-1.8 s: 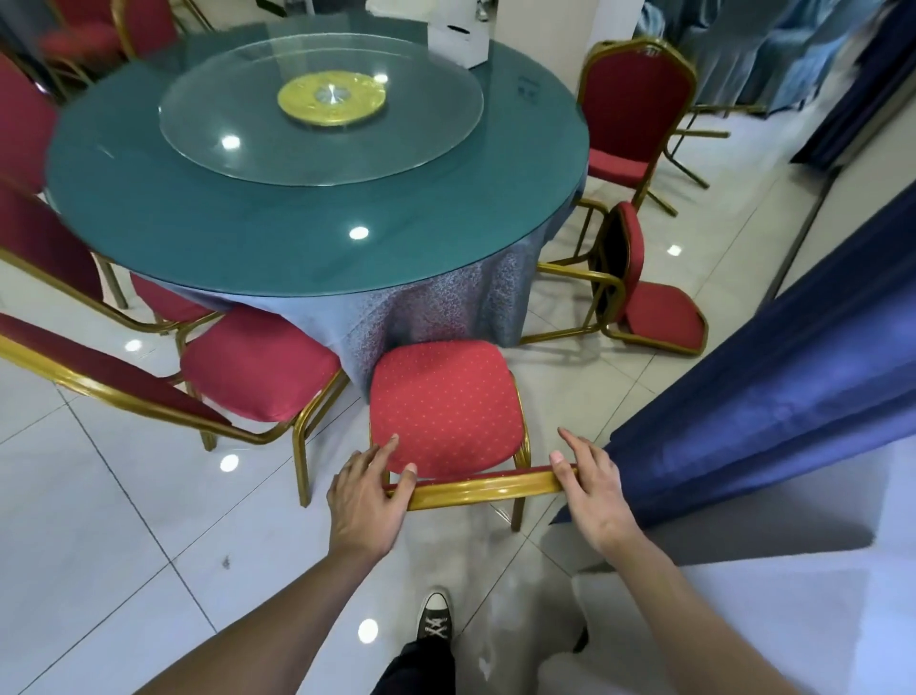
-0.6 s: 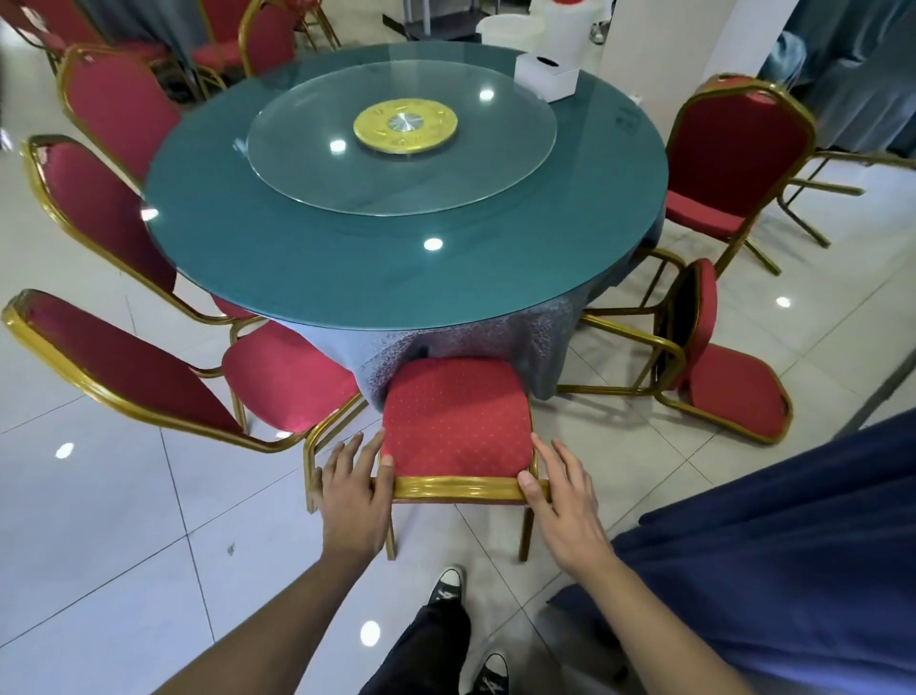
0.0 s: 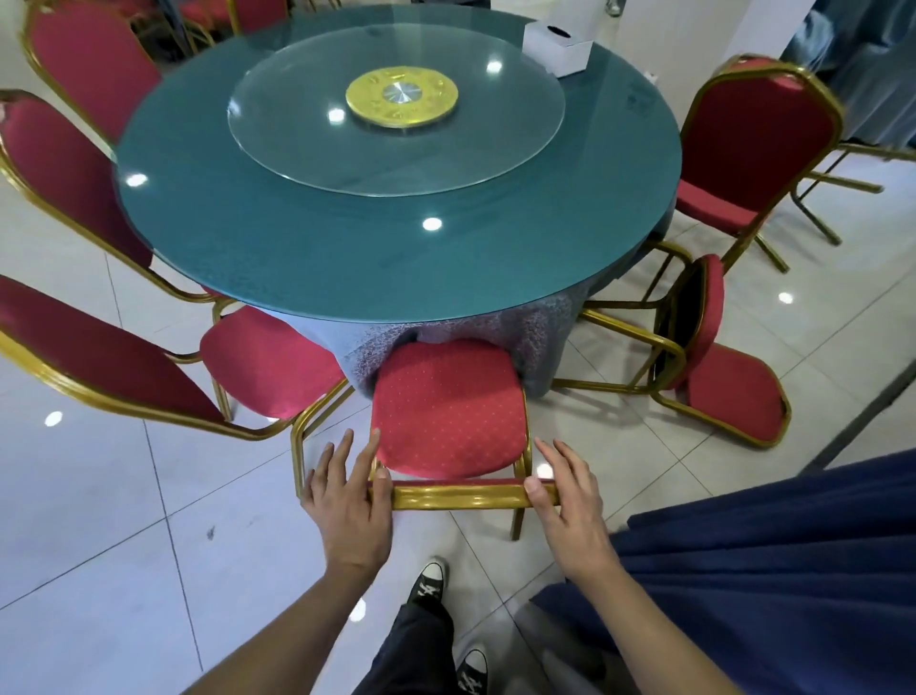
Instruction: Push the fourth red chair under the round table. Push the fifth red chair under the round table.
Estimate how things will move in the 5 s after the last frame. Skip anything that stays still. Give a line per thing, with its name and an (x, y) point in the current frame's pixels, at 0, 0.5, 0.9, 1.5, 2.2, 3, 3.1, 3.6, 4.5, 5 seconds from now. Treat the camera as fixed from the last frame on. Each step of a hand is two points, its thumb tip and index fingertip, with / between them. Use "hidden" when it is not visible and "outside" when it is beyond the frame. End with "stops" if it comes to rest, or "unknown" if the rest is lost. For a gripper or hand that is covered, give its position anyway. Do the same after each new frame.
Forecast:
red banquet chair with gold frame: (449, 430) (442, 412) (443, 415) (551, 362) stops
left hand: (375, 465)/(377, 434) (360, 434)/(360, 404) (369, 435)/(368, 402) (457, 345)/(459, 314) (773, 277)/(776, 249) outside outside outside outside outside
right hand: (532, 476)/(537, 436) (511, 444)/(518, 412) (514, 442)/(523, 409) (607, 352)/(626, 320) outside outside outside outside outside outside

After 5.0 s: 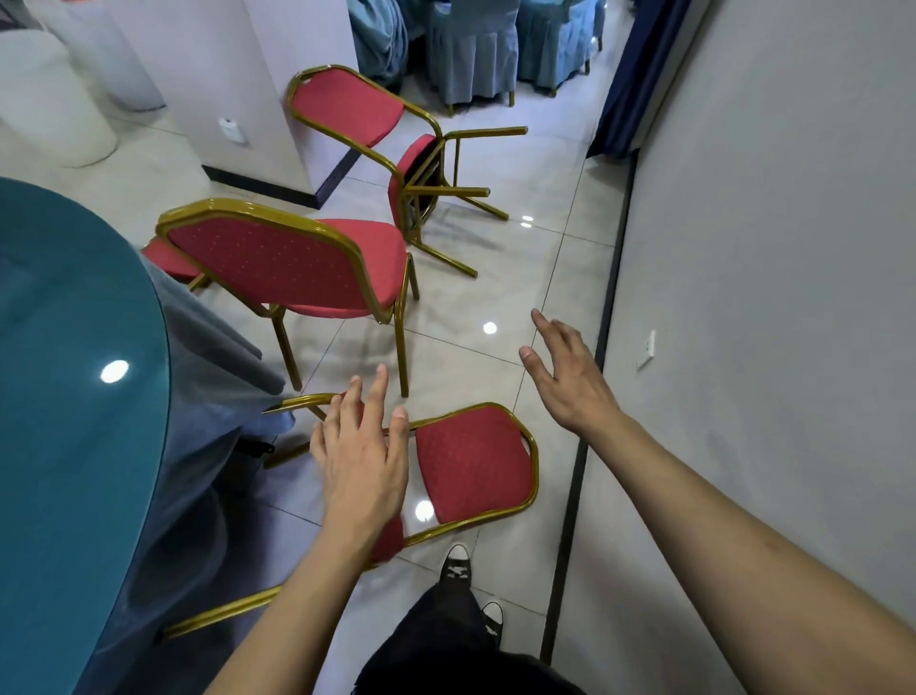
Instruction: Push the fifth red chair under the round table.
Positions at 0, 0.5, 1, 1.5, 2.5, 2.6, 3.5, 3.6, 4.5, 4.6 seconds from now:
left hand: (393, 409)/(379, 367) (398, 307)/(382, 275) (350, 266)/(324, 244) (339, 334)/(295, 330) (321, 454)/(264, 488) (350, 437)/(297, 474) (536, 370)/(517, 405) (538, 383)/(520, 418) (500, 452)/(490, 470) (500, 458)/(491, 477)
right hand: (529, 348)/(538, 312) (507, 276)/(515, 241) (450, 236)/(447, 203) (391, 259)/(364, 235) (298, 349)/(246, 341) (310, 341)/(258, 340) (434, 324)/(397, 333) (440, 332)/(405, 340) (466, 416)/(444, 421) (469, 420)/(447, 424)

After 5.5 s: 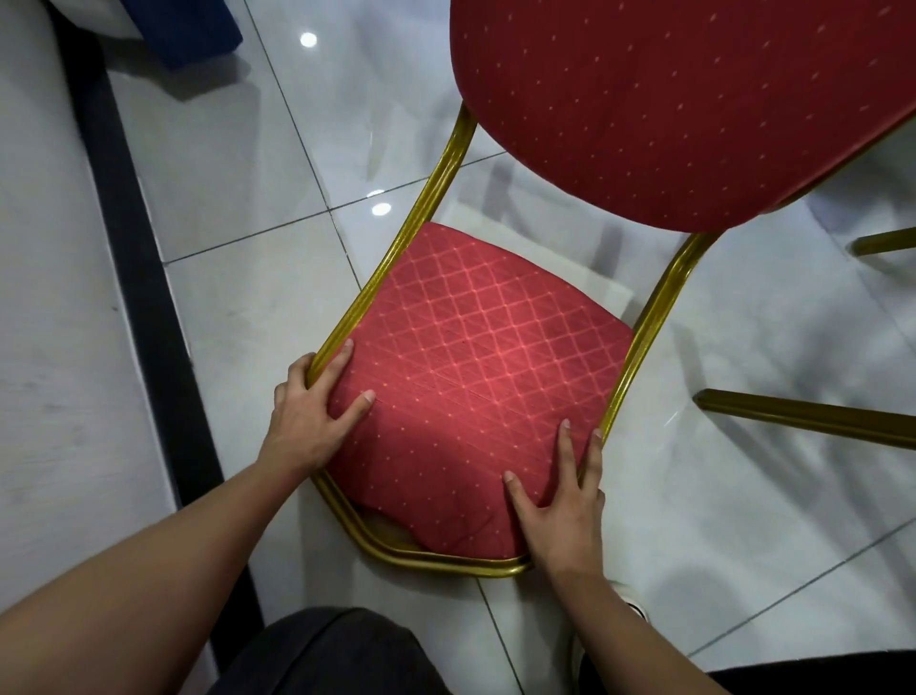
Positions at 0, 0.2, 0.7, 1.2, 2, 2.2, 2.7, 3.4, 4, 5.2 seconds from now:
red banquet chair with gold frame: (551, 265) (554, 258) (628, 158) hidden hidden hidden hidden hidden hidden hidden
left hand: (371, 394)/(348, 342) (349, 400)/(325, 344) (12, 445)/(47, 308) unknown
right hand: (507, 476)/(571, 421) (515, 493)/(585, 433) outside/(767, 541) unknown

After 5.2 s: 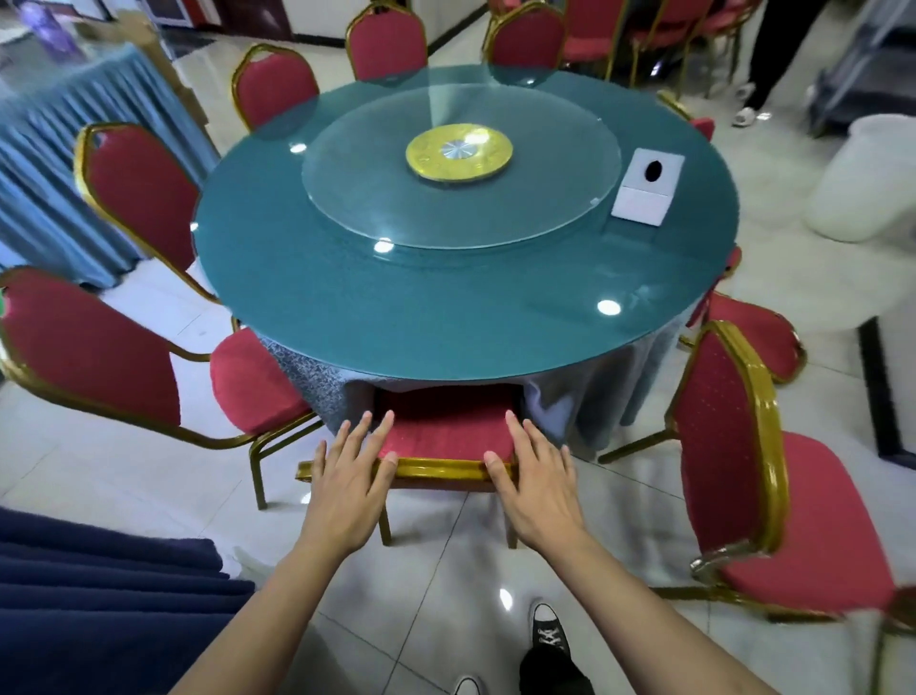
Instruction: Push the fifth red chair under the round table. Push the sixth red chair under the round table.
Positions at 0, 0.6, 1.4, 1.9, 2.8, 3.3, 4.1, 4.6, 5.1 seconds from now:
red banquet chair with gold frame: (444, 440) (468, 447) stops
red banquet chair with gold frame: (780, 494) (780, 494) (780, 494) (780, 494) (739, 492) (733, 504) (698, 526) (719, 523) (742, 519)
left hand: (390, 450)/(390, 410) (573, 408)/(582, 365) (847, 400)/(865, 372) (801, 367)/(814, 358) (765, 347)/(774, 346) (744, 379)/(743, 382) (700, 492)/(695, 480) (773, 524)/(747, 504) (847, 542)/(827, 510)
right hand: (496, 448)/(516, 410) (686, 451)/(725, 410) (904, 489)/outside (802, 454)/(848, 450) (764, 462)/(787, 458) (778, 521)/(795, 505) (880, 693)/(873, 635) outside outside

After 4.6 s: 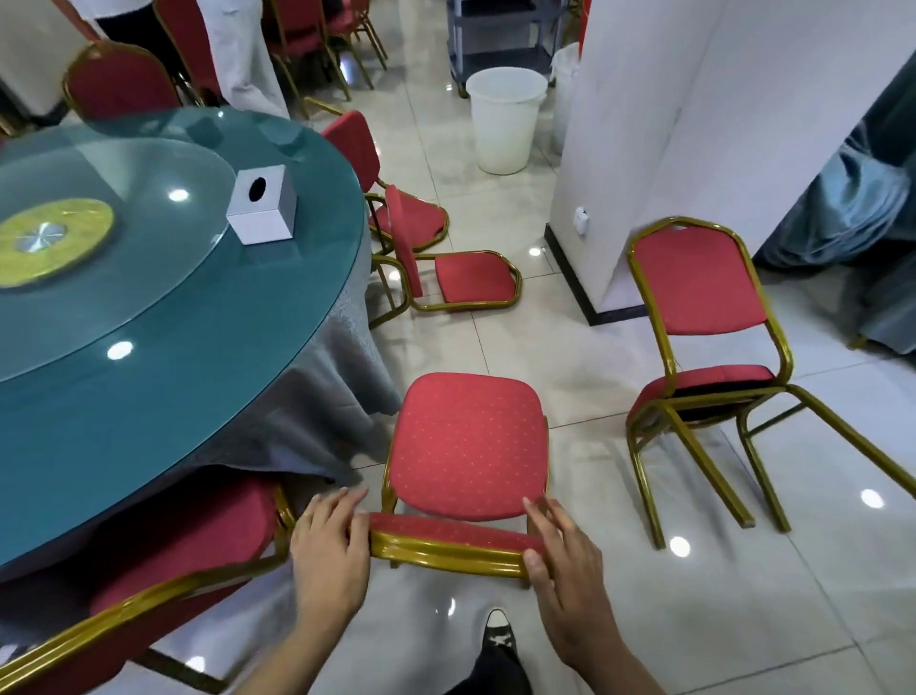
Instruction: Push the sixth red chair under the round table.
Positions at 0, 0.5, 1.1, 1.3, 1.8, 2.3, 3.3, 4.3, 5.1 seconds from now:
red banquet chair with gold frame: (467, 466) (490, 441) (501, 459) (503, 479) (492, 457) (442, 421) (419, 361) (427, 359) (427, 354)
left hand: (358, 508)/(366, 488) (436, 475)/(429, 451) (498, 539)/(482, 509) (528, 583)/(505, 551) (547, 513)/(507, 503) (471, 445)/(435, 444) (461, 323)/(427, 329) (467, 331)/(433, 329) (459, 325)/(421, 321)
right hand: (537, 544)/(532, 497) (606, 464)/(603, 431) (650, 447)/(623, 419) (660, 450)/(628, 422) (627, 379)/(594, 368) (545, 330)/(522, 326) (490, 246)/(475, 254) (512, 252)/(492, 261) (504, 242)/(479, 250)

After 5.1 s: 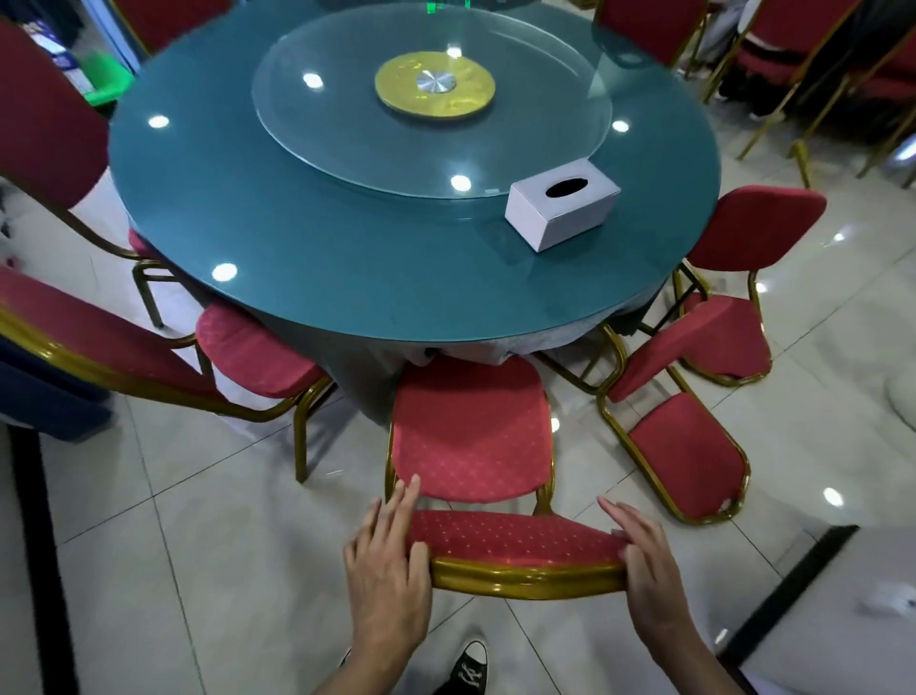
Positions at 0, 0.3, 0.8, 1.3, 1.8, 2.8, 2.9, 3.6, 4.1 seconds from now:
red banquet chair with gold frame: (479, 466) (471, 479) (464, 460) (450, 447) (428, 502) (428, 512) (427, 517) (432, 521) (471, 558)
left hand: (413, 540)/(416, 475) (417, 588)/(424, 509) (390, 542)/(385, 465) (338, 459)/(344, 386) (316, 567)/(335, 496) (309, 552)/(325, 482) (305, 560)/(323, 490) (333, 587)/(346, 523) (369, 592)/(373, 517)
right hand: (633, 539)/(600, 500) (639, 578)/(599, 528) (615, 532)/(585, 490) (575, 494)/(555, 454) (551, 593)/(532, 548) (550, 564)/(537, 516) (550, 575)/(537, 527) (573, 590)/(556, 547) (571, 589)/(569, 538)

